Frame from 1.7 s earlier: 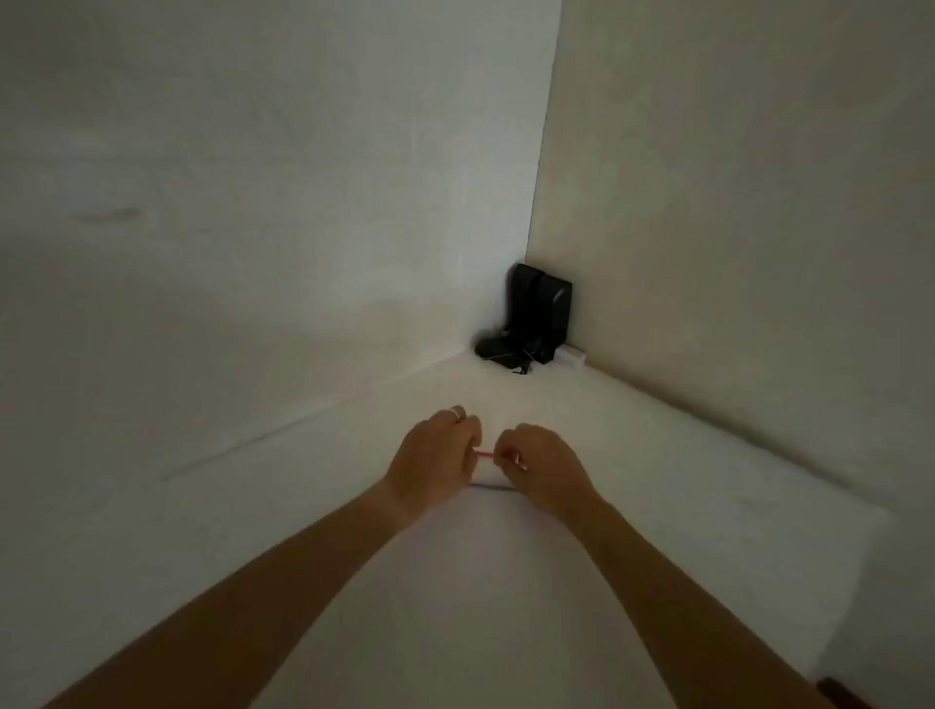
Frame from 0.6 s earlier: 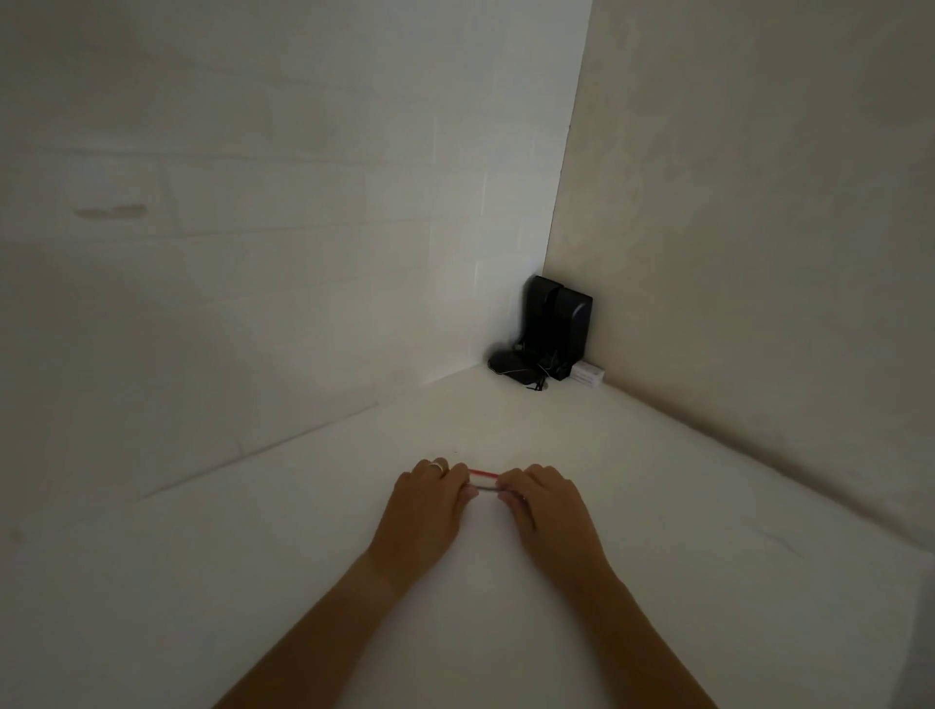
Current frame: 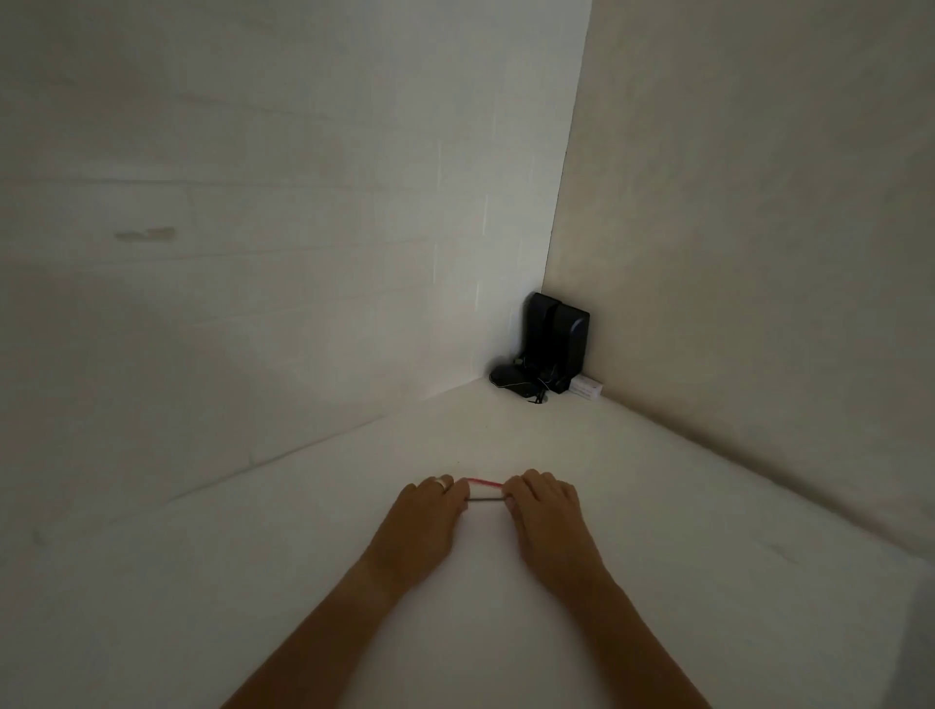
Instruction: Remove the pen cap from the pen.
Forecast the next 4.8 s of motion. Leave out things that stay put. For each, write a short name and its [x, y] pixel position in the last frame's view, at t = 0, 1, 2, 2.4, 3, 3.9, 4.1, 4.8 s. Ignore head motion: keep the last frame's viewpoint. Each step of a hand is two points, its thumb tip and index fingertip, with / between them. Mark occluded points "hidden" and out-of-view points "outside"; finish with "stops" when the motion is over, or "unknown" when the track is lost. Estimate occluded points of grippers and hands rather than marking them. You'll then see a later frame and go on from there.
clear pen barrel: [486, 498] [513, 487] [493, 500] [477, 492] [482, 496] [486, 500] [490, 497] [479, 495]
dark ink refill: [486, 498] [502, 482] [493, 500] [477, 492] hidden hidden hidden hidden
clear pen cap: hidden [423, 474] [399, 483] stops
left hand: [461, 498]/[464, 497] [401, 488]/[423, 476] [469, 498]/[492, 492] [452, 506]/[470, 494] [465, 505]/[478, 496] [471, 506]/[480, 503] [468, 510]/[485, 503] [453, 508]/[475, 494]
right hand: [513, 496]/[505, 499] [525, 490]/[519, 492] [507, 500]/[504, 498] [515, 493]/[511, 498] [521, 485]/[519, 510] [524, 486]/[527, 514] [523, 480]/[524, 505] [509, 492]/[511, 509]

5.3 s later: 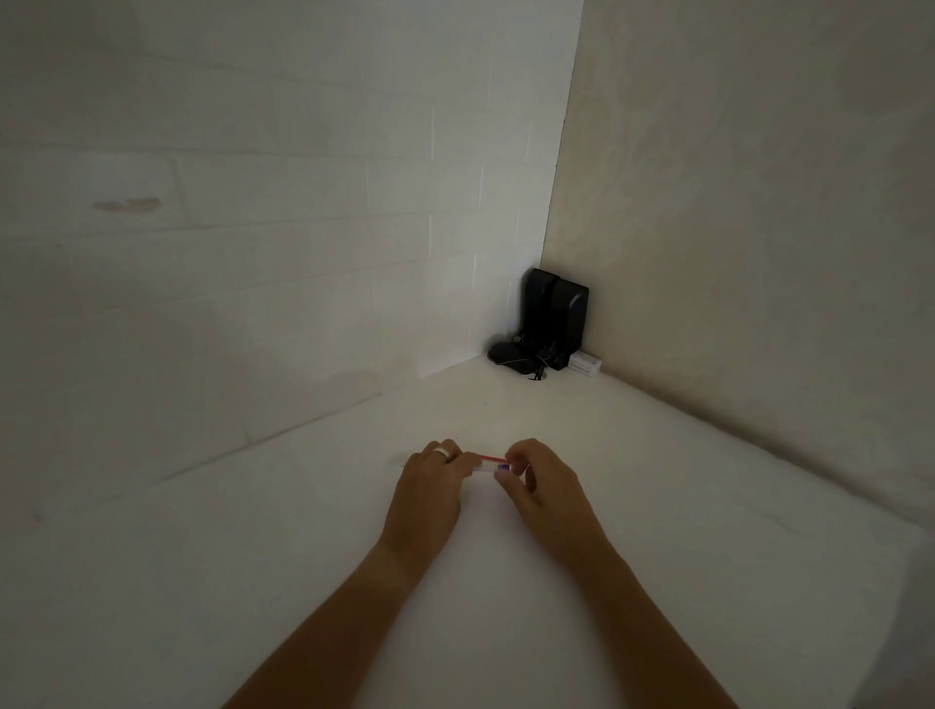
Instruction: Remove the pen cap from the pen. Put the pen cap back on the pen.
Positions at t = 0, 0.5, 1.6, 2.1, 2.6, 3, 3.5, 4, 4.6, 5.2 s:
clear pen barrel: [479, 469] [480, 469] [469, 463] [467, 466] [469, 477] [470, 483] [472, 479] [459, 473] [467, 486] [468, 483]
dark ink refill: hidden hidden hidden hidden hidden hidden hidden [475, 476] [513, 451] [488, 446]
small blue end cap: [503, 468] [506, 469] [527, 437] stops
left hand: [456, 480]/[476, 464] [455, 478]/[477, 466] [448, 471]/[459, 467] [446, 469]/[461, 462] [443, 474]/[459, 472] [447, 487]/[470, 474] [439, 482]/[470, 474] [431, 476]/[459, 466] [436, 488]/[461, 479] [441, 484]/[463, 479]
right hand: [506, 468]/[507, 469] [512, 467]/[512, 474] [532, 441]/[528, 439] [537, 437]/[540, 423] [500, 481]/[496, 484] [496, 487]/[500, 490] [510, 484]/[508, 490] [501, 482]/[500, 479] [566, 460]/[551, 454] [535, 451]/[531, 456]

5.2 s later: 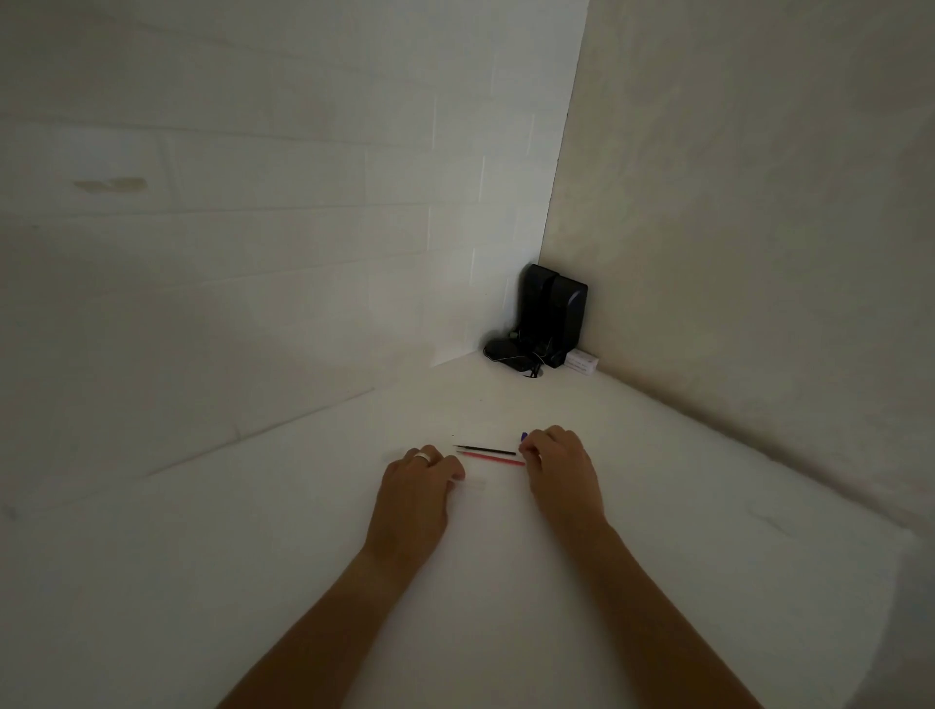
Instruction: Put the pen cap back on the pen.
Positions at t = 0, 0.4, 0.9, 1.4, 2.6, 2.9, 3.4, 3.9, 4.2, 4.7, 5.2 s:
clear pen barrel: [465, 482] [449, 467] [439, 465] [447, 466] [459, 463] [454, 464] [446, 458] [455, 463] stops
red ink refill: [494, 458] [498, 469] [493, 469] [482, 469] [465, 460] [458, 460] [449, 456] hidden hidden hidden hidden
small blue end cap: [523, 436] [523, 436] [523, 436] [523, 436] [523, 436] hidden hidden hidden hidden hidden [482, 464]
left hand: [436, 483]/[459, 478] [417, 477]/[439, 465] [403, 480]/[427, 464] [418, 473]/[443, 464] [436, 470]/[452, 463] [433, 472]/[449, 464] [411, 476]/[435, 461] [425, 473]/[447, 464] [422, 475]/[447, 464] [424, 473]/[447, 462] [432, 473]/[456, 462]
right hand: [532, 450]/[528, 455] [522, 462]/[519, 468] [523, 466]/[521, 472] [518, 465]/[512, 470] [542, 439]/[535, 426] [534, 444]/[526, 444] [507, 441]/[504, 440] [484, 458]/[479, 465] [485, 458]/[481, 465] [502, 453]/[496, 450] [496, 459]/[490, 458]

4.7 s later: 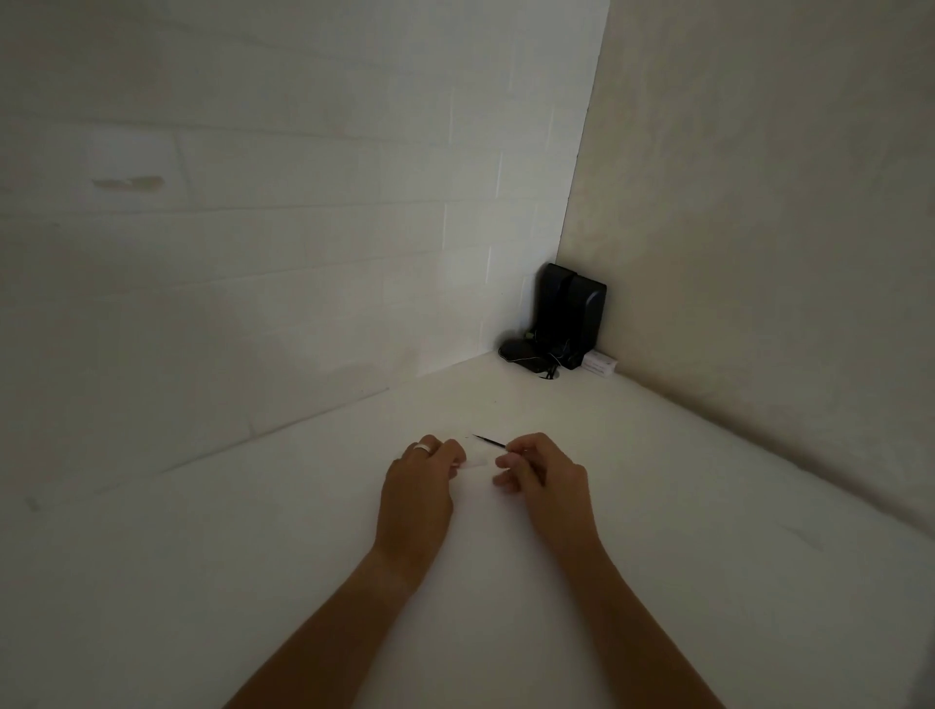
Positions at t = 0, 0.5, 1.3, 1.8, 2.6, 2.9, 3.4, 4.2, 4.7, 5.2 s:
clear pen barrel: [467, 466] [474, 469] [473, 468] [474, 468] [480, 470] [478, 468] [488, 461] [489, 464] [502, 436] [497, 446]
small blue end cap: hidden [496, 468] [494, 466] [494, 465] [503, 469] [498, 465] [514, 460] hidden hidden hidden
left hand: [437, 475]/[460, 465] [445, 476]/[469, 465] [438, 480]/[467, 468] [440, 484]/[472, 467] [446, 487]/[476, 473] [443, 487]/[478, 468] [472, 484]/[481, 463] [462, 485]/[479, 476] [430, 459]/[428, 432] [415, 468]/[425, 464]
right hand: [517, 456]/[511, 454] [511, 463]/[504, 461] [506, 464]/[498, 465] [505, 453]/[503, 475] [519, 454]/[519, 476] [510, 455]/[512, 478] [527, 458]/[524, 475] [512, 454]/[511, 468] [538, 451]/[525, 446] [532, 456]/[520, 452]

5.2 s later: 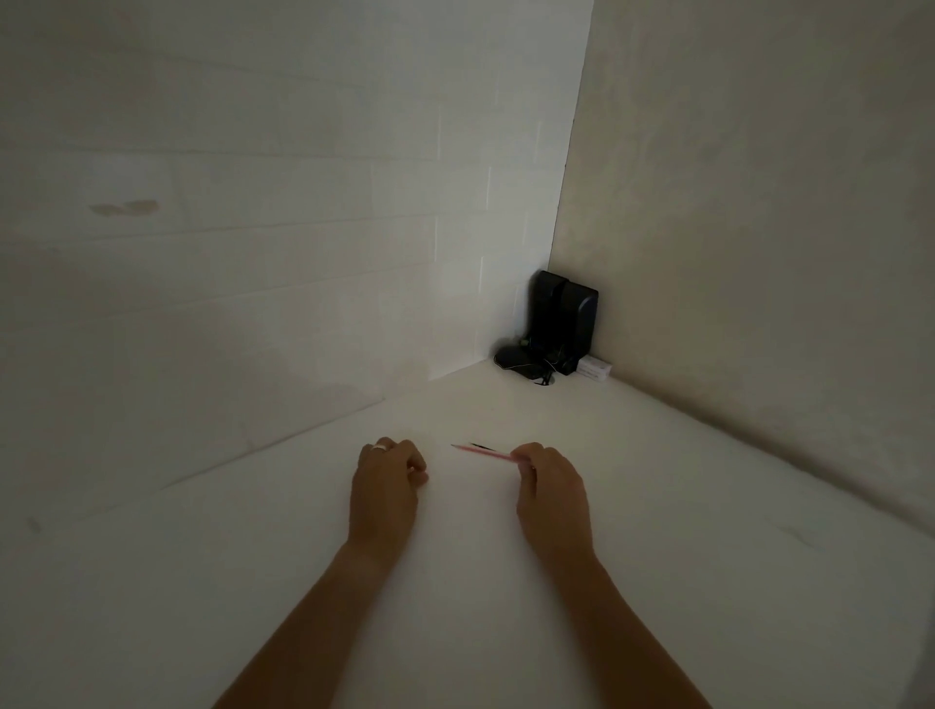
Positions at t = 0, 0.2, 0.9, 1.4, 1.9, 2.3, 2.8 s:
clear pen barrel: [492, 453] [485, 455] [478, 463] [474, 470] stops
red ink refill: [488, 452] [481, 455] [473, 463] [471, 471] stops
clear pen cap: hidden [425, 449] [429, 464] [427, 464] [431, 470] [444, 475] [438, 472]
left hand: [412, 477]/[421, 473] [429, 473]/[431, 455] [443, 470]/[440, 455] [432, 474]/[439, 458] [428, 478]/[440, 464] [423, 474]/[451, 467] [435, 475]/[443, 449]
right hand: [527, 463]/[515, 458] [526, 461]/[512, 454] [513, 461]/[497, 456] [503, 478]/[498, 469] [504, 479]/[500, 477] [506, 484]/[497, 481] [505, 479]/[507, 463]

